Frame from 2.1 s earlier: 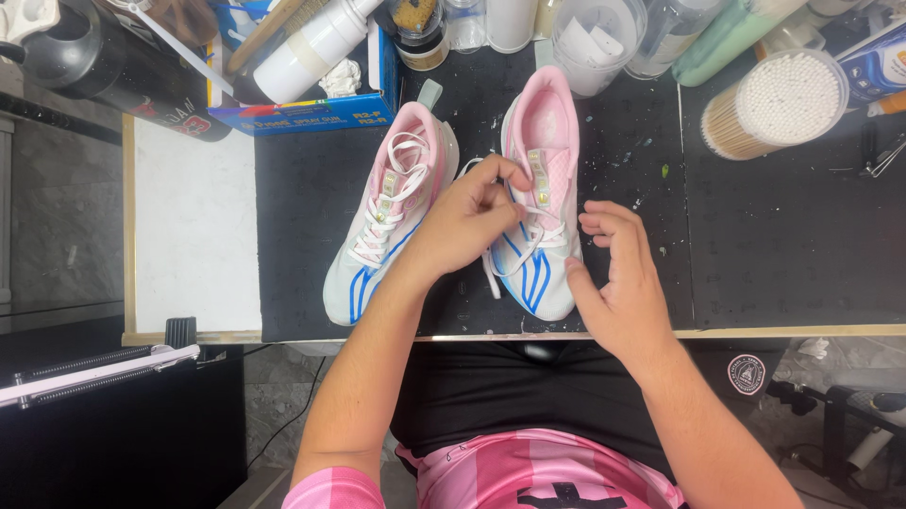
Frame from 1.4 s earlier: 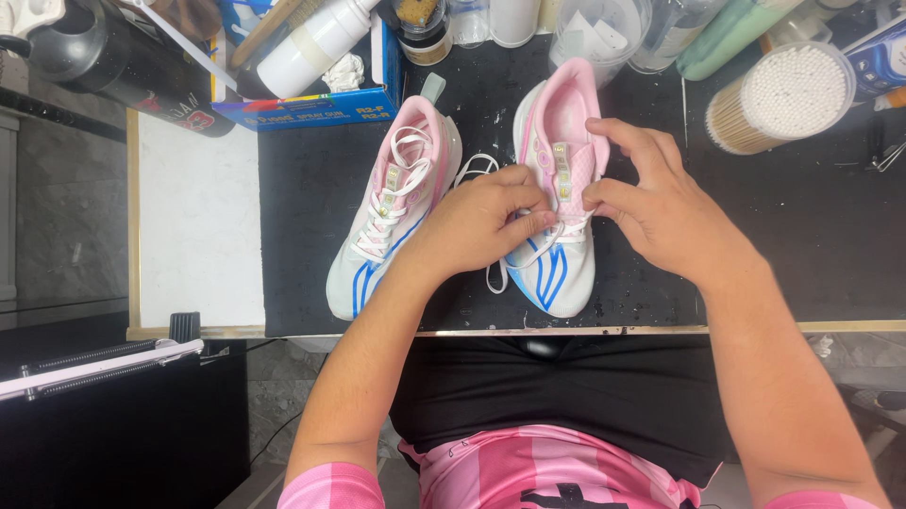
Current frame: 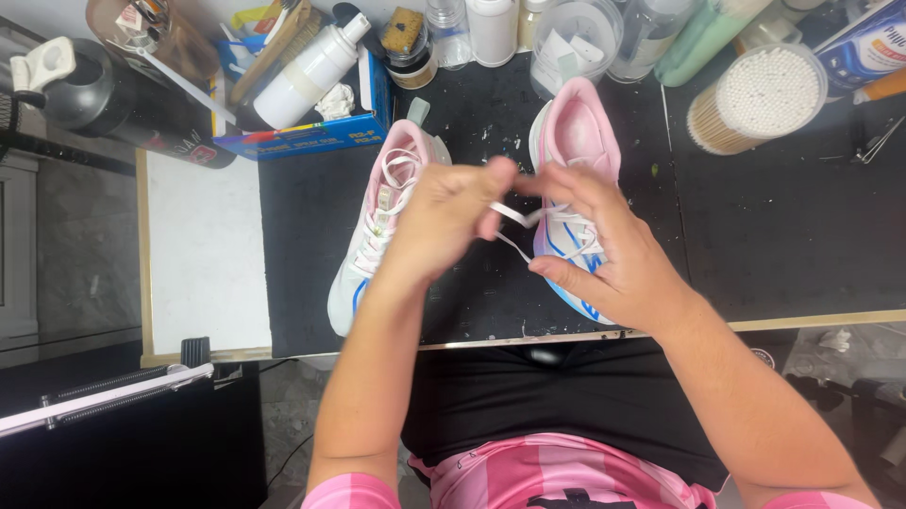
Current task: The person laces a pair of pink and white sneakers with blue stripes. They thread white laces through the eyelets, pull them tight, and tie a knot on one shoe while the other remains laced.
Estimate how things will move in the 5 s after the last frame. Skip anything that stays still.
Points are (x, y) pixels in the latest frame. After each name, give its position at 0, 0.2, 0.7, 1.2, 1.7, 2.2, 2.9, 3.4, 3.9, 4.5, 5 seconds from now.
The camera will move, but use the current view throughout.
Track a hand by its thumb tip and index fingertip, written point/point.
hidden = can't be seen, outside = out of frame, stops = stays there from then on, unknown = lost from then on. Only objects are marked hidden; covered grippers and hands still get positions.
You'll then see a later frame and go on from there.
white shoelace: (529, 222) (539, 256) (577, 221) (593, 259) (565, 272) (574, 248) (572, 248) (572, 250) (568, 243) (592, 226) (598, 225)
left hand: (497, 169)/(490, 222) (519, 184)/(498, 247) (501, 194)/(482, 241) (462, 189)/(476, 185) (549, 231)/(537, 197) (562, 230)/(563, 214) (559, 229)/(563, 233) (566, 226)/(567, 228) (566, 222)/(569, 224) (587, 255)/(585, 211) (571, 233)/(598, 190)
right hand: (544, 265)/(553, 191) (567, 272)/(554, 244) (642, 215)/(659, 212) (714, 321)/(742, 307) (633, 242)/(635, 225) (590, 229)/(592, 217) (584, 233)/(585, 226) (579, 240)/(575, 228) (583, 232)/(584, 218) (671, 184)/(669, 183) (670, 180)/(666, 181)

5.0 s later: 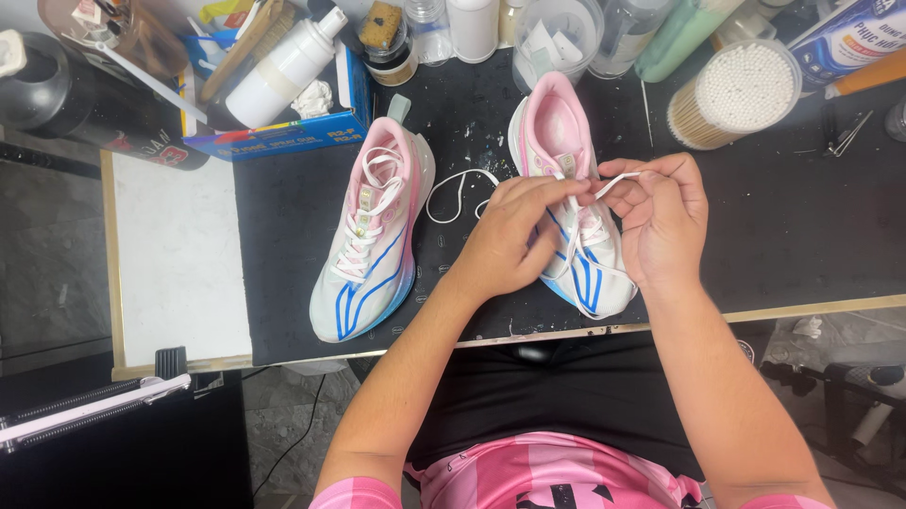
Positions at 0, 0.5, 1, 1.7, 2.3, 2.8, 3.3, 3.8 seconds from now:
pink and white sneaker with blue stripes: (569, 197) (570, 188) (574, 191) (543, 213) (566, 204) (549, 219) (533, 218) (525, 217)
white shoelace: (580, 219) (569, 214) (587, 209) (552, 232) (591, 215) (583, 230) (573, 231) (553, 234)
left hand: (554, 228)/(579, 183) (545, 249)/(527, 143) (583, 256)/(583, 190) (545, 274)/(524, 232) (516, 209)/(531, 152) (499, 208)/(548, 148) (495, 216)/(535, 172) (521, 253)/(523, 235)
right hand: (651, 171)/(648, 173) (645, 169)/(644, 169) (684, 173)/(683, 174) (675, 192)/(673, 192) (788, 185)/(776, 178) outside unknown

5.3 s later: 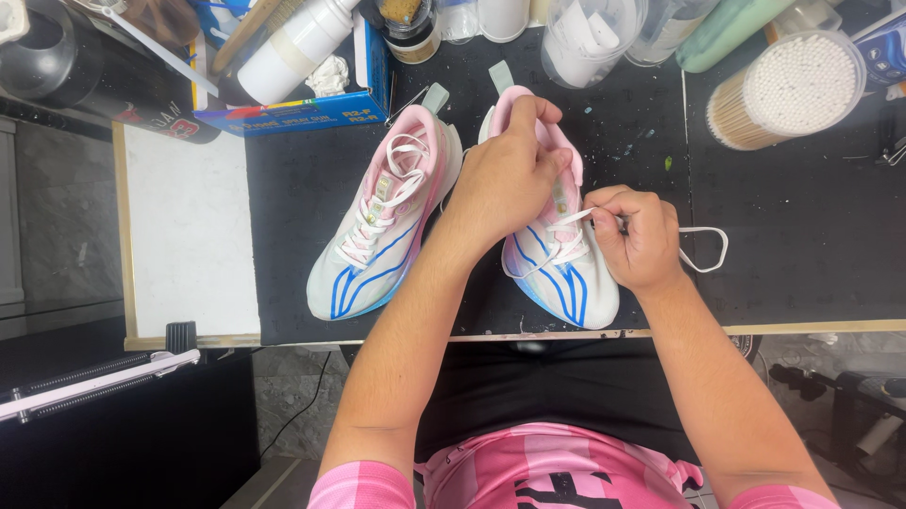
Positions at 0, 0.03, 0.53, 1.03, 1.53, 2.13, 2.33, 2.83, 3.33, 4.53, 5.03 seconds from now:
pink and white sneaker with blue stripes: (553, 212) (553, 212) (553, 213) (549, 214) (536, 211) (536, 211) (540, 196) (551, 173) stops
white shoelace: (572, 222) (572, 222) (577, 223) (577, 219) (554, 204) (504, 193) (513, 196) (511, 210) (554, 252) (623, 219) (614, 213)
left hand: (564, 157)/(552, 119) (565, 156)/(552, 118) (570, 157)/(558, 122) (569, 169)/(566, 136) (520, 159)/(523, 151) (481, 235)/(471, 217) (483, 236)/(475, 224) (432, 267)/(438, 274) (508, 281)/(497, 267) (711, 288)/(719, 270) (640, 263)/(641, 246)
right hand: (592, 210)/(612, 209) (593, 210)/(613, 209) (612, 206)/(630, 207) (628, 191)/(633, 193) (576, 216)/(591, 175) (538, 301)/(534, 253) (533, 284)/(571, 208) (529, 274)/(562, 199) (563, 267)/(556, 234) (700, 192)/(690, 164) (641, 182)/(637, 171)

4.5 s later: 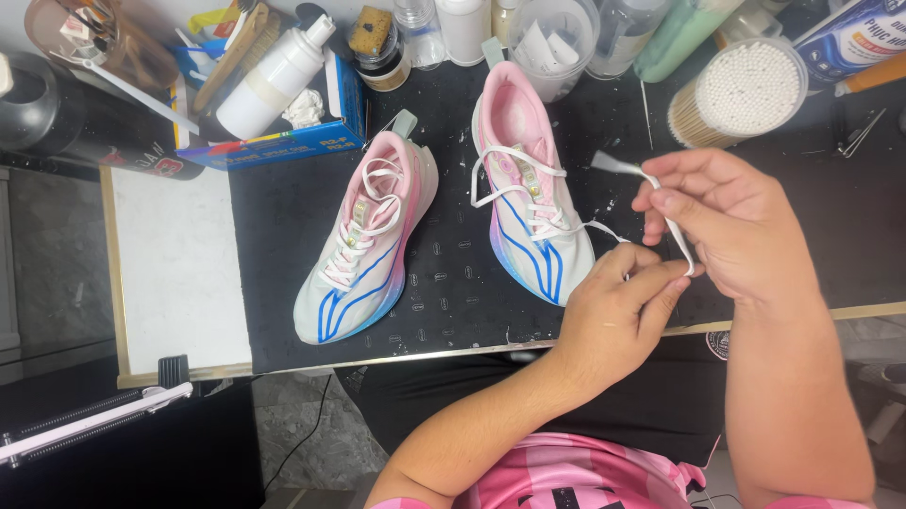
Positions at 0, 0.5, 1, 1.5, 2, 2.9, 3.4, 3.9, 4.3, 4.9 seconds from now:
pink and white sneaker with blue stripes: (528, 185) (528, 185) (530, 185) (536, 187) (537, 195) (538, 195) (534, 194) (540, 199) stops
white shoelace: (595, 226) (584, 222) (563, 205) (561, 207) (562, 215) (480, 225) (538, 223) (549, 226) stops
left hand: (681, 289)/(688, 270) (611, 268)/(610, 252) (549, 209)/(546, 191) (559, 212)/(553, 191) (558, 216)/(552, 200) outside/(6, 356) (543, 232)/(519, 218) (540, 204)/(530, 190) (532, 182)/(519, 181) (523, 161)/(516, 164)
right hand: (664, 197)/(653, 170) (607, 190)/(604, 180) (573, 202)/(576, 194) (574, 197)/(574, 198) (572, 212)/(572, 204) (561, 192)/(551, 180) (567, 195)/(573, 186) (570, 222)/(568, 213) (567, 214)/(575, 209) (540, 251)/(564, 213)

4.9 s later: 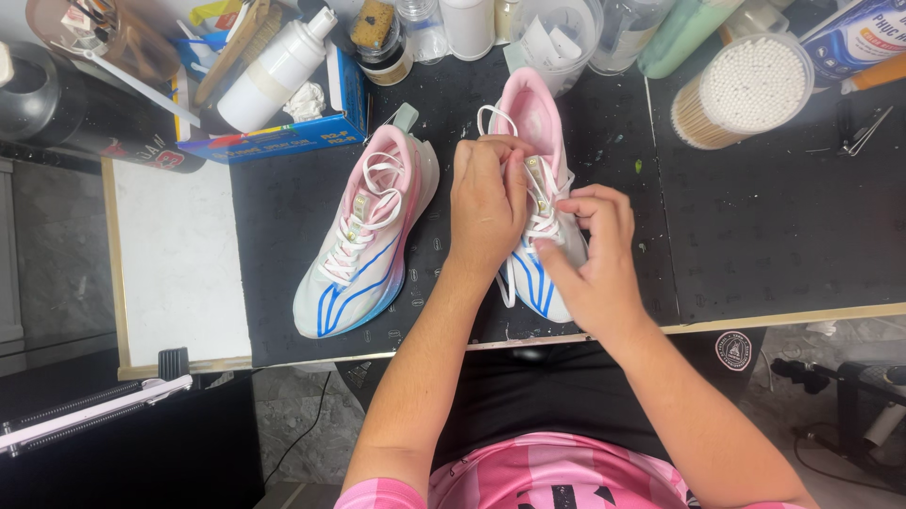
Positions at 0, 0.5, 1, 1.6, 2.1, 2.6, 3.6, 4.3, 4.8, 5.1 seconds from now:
pink and white sneaker with blue stripes: (539, 197) (538, 197) (530, 209) stops
white shoelace: (542, 219) (542, 219) (542, 219) (542, 219) (542, 219) (542, 219) (532, 230) (556, 269) (544, 243) (522, 236)
left hand: (521, 154)/(514, 158) (527, 164)/(513, 132) (547, 191)/(534, 157) (522, 170)/(511, 162) (545, 216)/(575, 140) (556, 192)/(582, 125) (443, 244)/(435, 212) (307, 335)/(338, 337) (530, 319)/(534, 294) (523, 254)/(537, 239)
right hand: (539, 246)/(562, 207) (531, 260)/(568, 200) (531, 293)/(578, 190) (543, 287)/(580, 186) (540, 285)/(580, 186) (542, 287)/(578, 188) (582, 231)/(589, 193) (877, 134)/(838, 98) (597, 198)/(572, 97) (594, 257)/(544, 165)

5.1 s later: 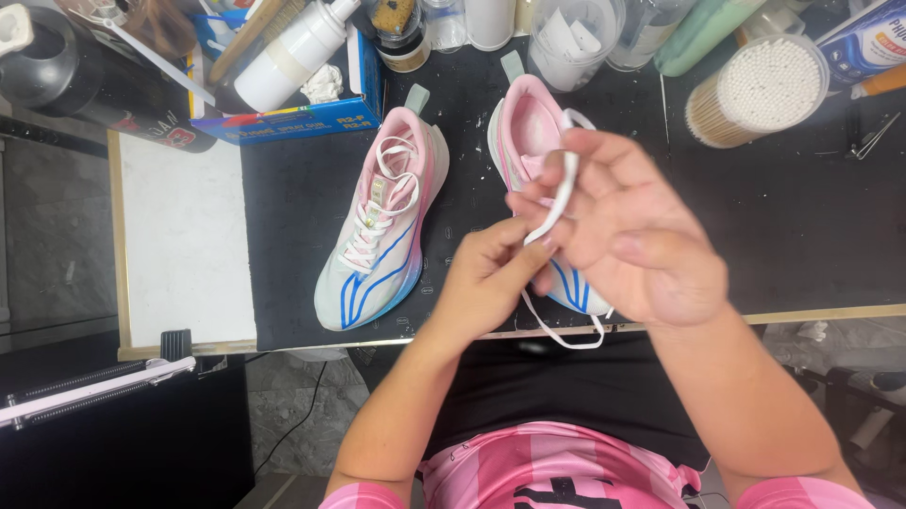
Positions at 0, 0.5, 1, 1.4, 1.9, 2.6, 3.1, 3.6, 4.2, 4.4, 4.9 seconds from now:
pink and white sneaker with blue stripes: (549, 191) (549, 191) (549, 191) (549, 191) (548, 197) (553, 197) (555, 196) (555, 200) (560, 198) (559, 199) (572, 192)
white shoelace: (552, 219) (563, 215) (536, 289) (536, 234) (565, 243) (563, 231) (565, 231) (561, 234) (566, 233) (566, 232) (542, 225)
left hand: (548, 240)/(561, 226) (365, 178)/(363, 158) (387, 185)/(405, 174) (501, 223)/(509, 212) (568, 249)/(565, 201) (570, 219)/(572, 201) (571, 225)/(571, 206) (562, 224)/(561, 218) (570, 228)/(570, 218) (571, 222)/(571, 222) (462, 152)/(476, 155)
right hand: (633, 238)/(583, 147) (732, 204)/(716, 183) (623, 312)/(607, 298) (507, 319)/(505, 295) (592, 215)/(578, 202) (586, 212)/(585, 201) (589, 213)/(584, 188) (590, 218)/(582, 198) (589, 217)/(583, 200) (587, 214)/(584, 196) (597, 207)/(597, 184)

